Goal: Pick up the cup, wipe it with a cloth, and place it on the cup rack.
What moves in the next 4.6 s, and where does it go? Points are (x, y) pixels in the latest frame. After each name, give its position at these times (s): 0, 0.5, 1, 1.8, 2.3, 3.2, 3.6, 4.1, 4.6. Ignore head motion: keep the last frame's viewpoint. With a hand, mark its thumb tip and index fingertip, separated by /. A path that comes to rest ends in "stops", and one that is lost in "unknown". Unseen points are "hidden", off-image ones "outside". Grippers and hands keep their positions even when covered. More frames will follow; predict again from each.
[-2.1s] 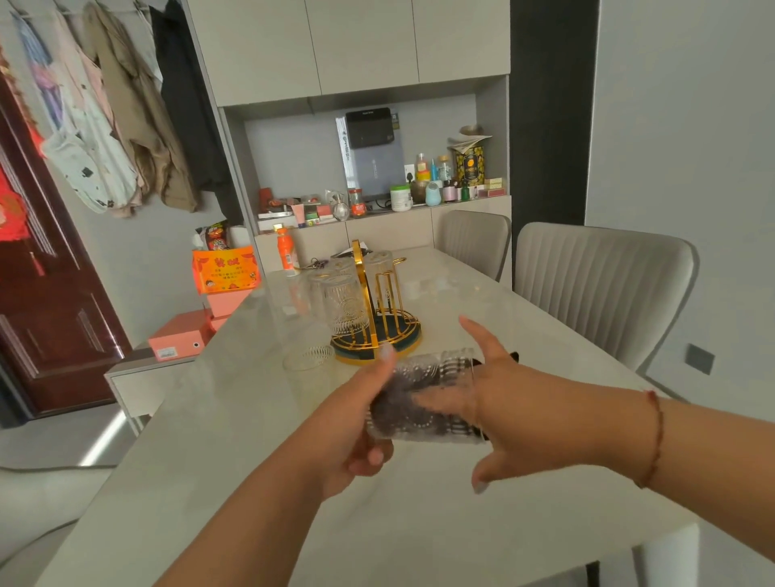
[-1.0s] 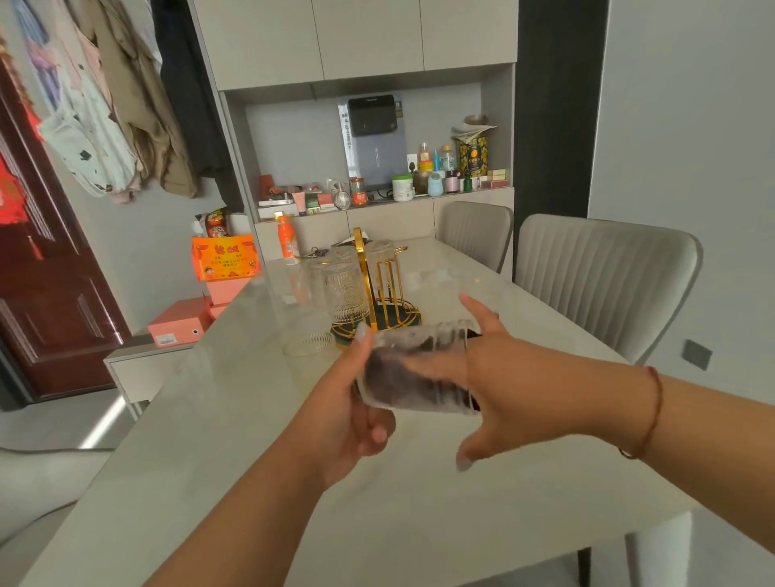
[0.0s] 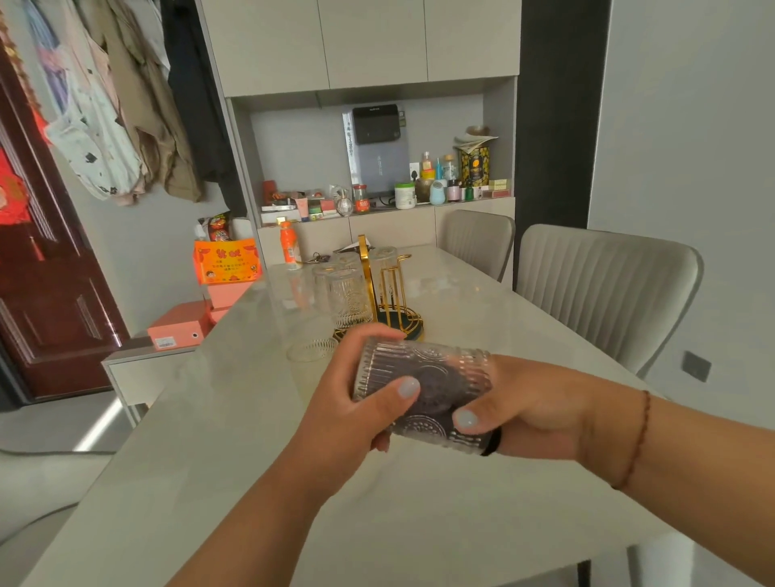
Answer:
clear embossed glass cup: (426, 396) (429, 408) (410, 386) (438, 405) (445, 394) (457, 390) (447, 396) (441, 429) (397, 374)
gray and yellow cloth: (434, 397) (441, 408) (466, 383) (460, 368) (457, 354) (462, 347) (468, 350) (453, 375) (478, 345)
left hand: (418, 383)/(410, 341) (415, 468)/(411, 379) (402, 438)/(379, 355) (458, 456)/(483, 418) (474, 449)/(486, 404) (503, 435)/(460, 363) (442, 413)/(490, 393) (471, 432)/(486, 383) (422, 401)/(417, 337)
right hand: (438, 449)/(368, 391) (438, 439)/(403, 406) (484, 340)/(455, 368) (437, 336)/(451, 366) (421, 314)/(443, 342) (422, 300)/(454, 334) (434, 305)/(459, 333) (430, 340)/(454, 369) (526, 287)/(496, 299)

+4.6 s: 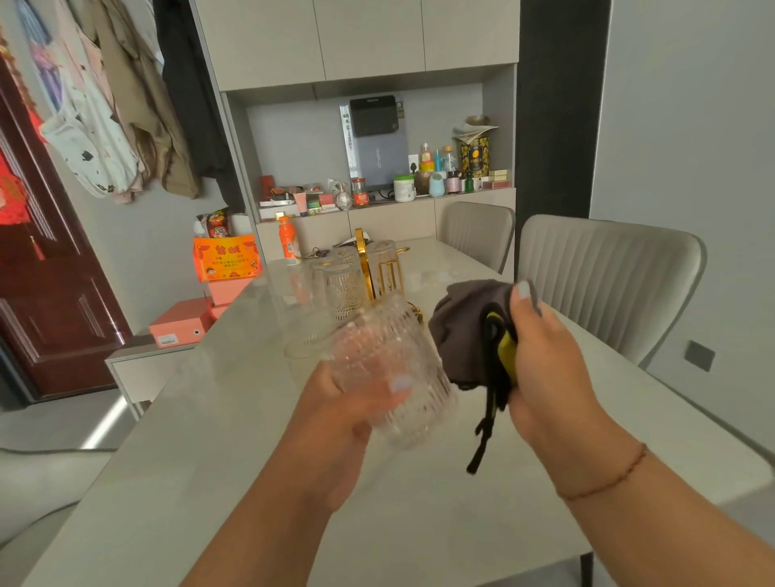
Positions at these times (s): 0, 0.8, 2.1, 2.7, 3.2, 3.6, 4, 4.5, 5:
clear embossed glass cup: (390, 369) (399, 348) (428, 360) (404, 364) (423, 402) (452, 374) (440, 328) (409, 199) (411, 206)
gray and yellow cloth: (475, 339) (466, 405) (467, 459) (509, 369) (473, 369) (500, 358) (490, 335) (494, 319) (464, 310)
left hand: (415, 397)/(411, 331) (447, 383)/(391, 309) (498, 419)/(421, 318) (449, 395)/(388, 311) (437, 415)/(449, 382) (495, 451)/(430, 358) (429, 358)/(408, 313) (409, 199)/(387, 176) (422, 202)/(394, 182)
right hand: (522, 279)/(492, 291) (496, 365)/(454, 345) (485, 369)/(433, 356) (548, 332)/(514, 311) (462, 346)/(443, 346) (493, 316)/(480, 327) (508, 291)/(474, 297) (536, 279)/(506, 281) (508, 277)/(469, 272)

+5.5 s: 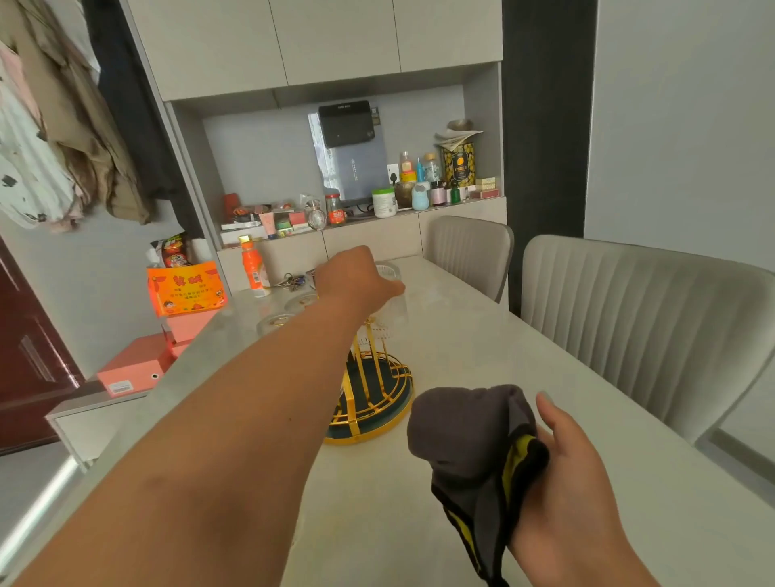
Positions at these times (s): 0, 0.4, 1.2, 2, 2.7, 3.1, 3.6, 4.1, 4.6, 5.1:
clear embossed glass cup: (385, 300) (389, 315) (390, 327) (382, 332) stops
clear embossed glass cup: (246, 532) (246, 532) (246, 532) (249, 524) (313, 580) outside outside outside outside outside
gray and yellow cloth: (475, 454) (482, 460) (480, 471) (463, 479) (376, 509) (386, 497) (381, 493) (364, 505) (407, 487) (429, 534)
left hand: (402, 281)/(369, 262) (407, 293)/(367, 278) (400, 273)/(363, 284) (288, 500)/(244, 474) (323, 470)/(354, 440) (329, 486)/(379, 451) (337, 495)/(348, 445) (295, 495)/(335, 443) (282, 513)/(339, 478) (350, 517)/(379, 465)
right hand: (531, 388)/(470, 392) (535, 391)/(478, 398) (541, 402)/(475, 403) (508, 418)/(453, 407) (385, 478)/(356, 443) (384, 472)/(363, 422) (369, 494)/(369, 439) (349, 527)/(353, 449) (401, 485)/(404, 477) (412, 460)/(362, 473)

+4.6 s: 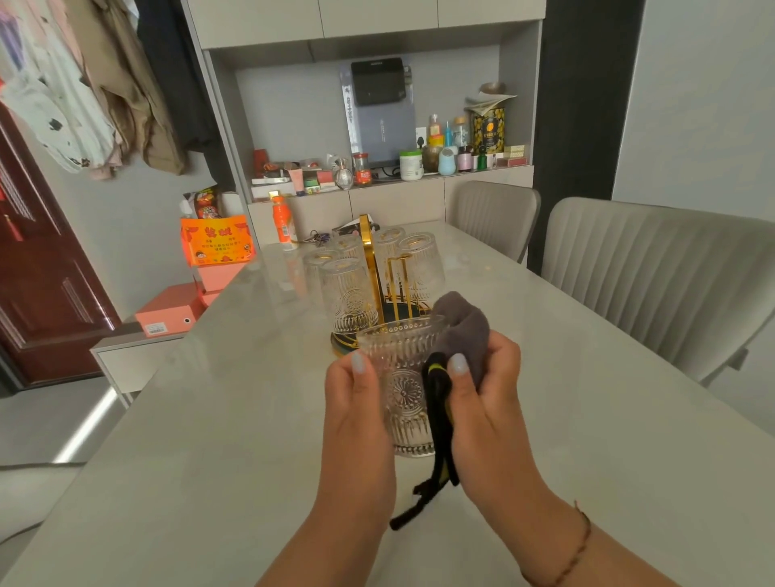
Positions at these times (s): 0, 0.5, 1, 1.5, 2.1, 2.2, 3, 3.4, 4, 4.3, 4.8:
clear embossed glass cup: (404, 387) (426, 394) (407, 392) (408, 382) (373, 377) (393, 394) (401, 444) (387, 446) (384, 415) (372, 404) (380, 409)
gray and yellow cloth: (455, 351) (468, 392) (455, 366) (463, 368) (494, 359) (528, 332) (442, 426) (414, 432) (388, 412) (396, 406) (385, 409)
left hand: (362, 354)/(395, 353) (412, 364)/(425, 349) (439, 377)/(415, 333) (446, 393)/(402, 367) (386, 400)/(394, 353) (404, 415)/(411, 364) (417, 441)/(432, 405) (397, 445)/(440, 410) (373, 357)/(413, 421) (364, 361)/(387, 365) (349, 341)/(393, 398)
right hand: (451, 347)/(453, 345) (457, 339)/(415, 347) (452, 336)/(436, 321) (461, 352)/(460, 362) (515, 310)/(490, 307) (561, 283)/(540, 274) (432, 533)/(421, 416) (453, 572)/(397, 450) (457, 495)/(411, 440) (413, 514)/(360, 409) (419, 519)/(373, 425)

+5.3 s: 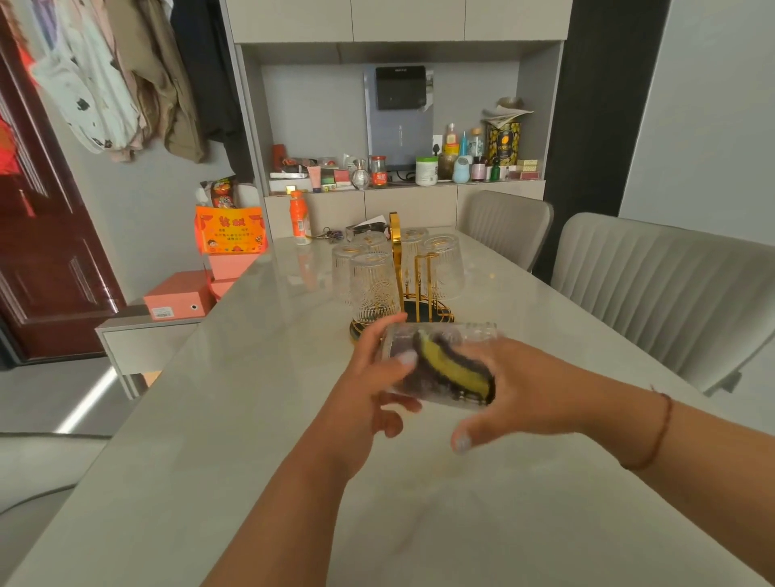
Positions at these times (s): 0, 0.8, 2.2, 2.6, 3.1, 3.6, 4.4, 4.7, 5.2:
clear embossed glass cup: (441, 364) (438, 395) (438, 377) (417, 357) (409, 340) (433, 362) (470, 366) (467, 369) (475, 388)
gray and yellow cloth: (448, 369) (431, 405) (451, 390) (483, 361) (462, 348) (468, 355) (498, 337) (489, 351) (500, 358)
left hand: (422, 343)/(421, 324) (422, 345)/(420, 376) (426, 350)/(425, 345) (401, 333)/(399, 325) (412, 332)/(386, 321) (411, 327)/(461, 358) (439, 357)/(506, 373) (483, 386)/(467, 372) (489, 377)/(494, 374)
right hand: (444, 455)/(414, 385) (444, 521)/(397, 412) (464, 464)/(400, 387) (477, 369)/(455, 353) (477, 295)/(449, 310) (447, 313)/(464, 352) (493, 291)/(482, 316) (468, 300)/(495, 343) (490, 315)/(496, 352)

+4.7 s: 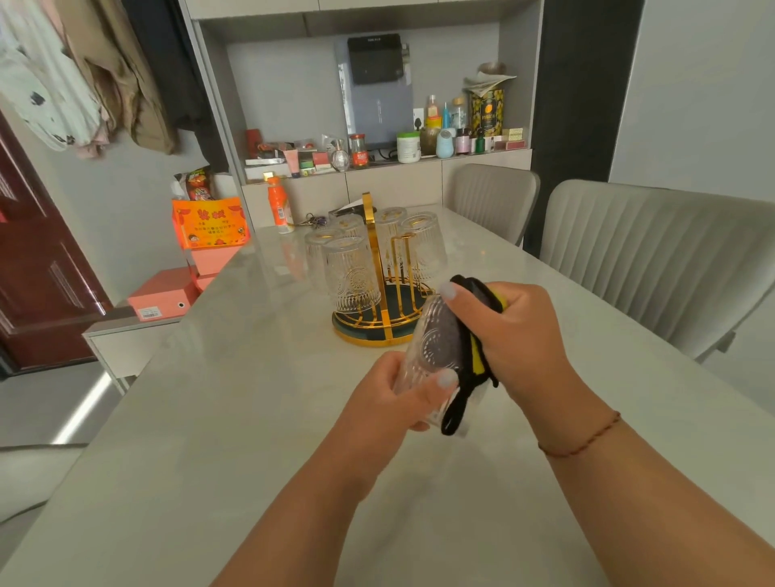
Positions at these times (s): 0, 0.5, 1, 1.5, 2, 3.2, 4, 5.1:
clear embossed glass cup: (441, 357) (448, 378) (436, 381) (355, 325) (324, 312) (321, 317) (406, 358) (412, 199)
gray and yellow cloth: (463, 336) (471, 344) (471, 297) (440, 351) (415, 369) (429, 371) (454, 324) (484, 324)
left hand: (455, 375)/(445, 358) (457, 368)/(472, 359) (439, 402)/(475, 372) (397, 351)/(371, 291) (372, 333)/(331, 294) (369, 330)/(324, 300) (387, 336)/(414, 340) (428, 172)/(382, 157)
right hand: (438, 283)/(470, 327) (457, 298)/(469, 337) (522, 257)/(478, 261) (491, 297)/(443, 290) (456, 306)/(411, 305) (462, 306)/(438, 311) (445, 297)/(436, 301) (523, 287)/(496, 291)

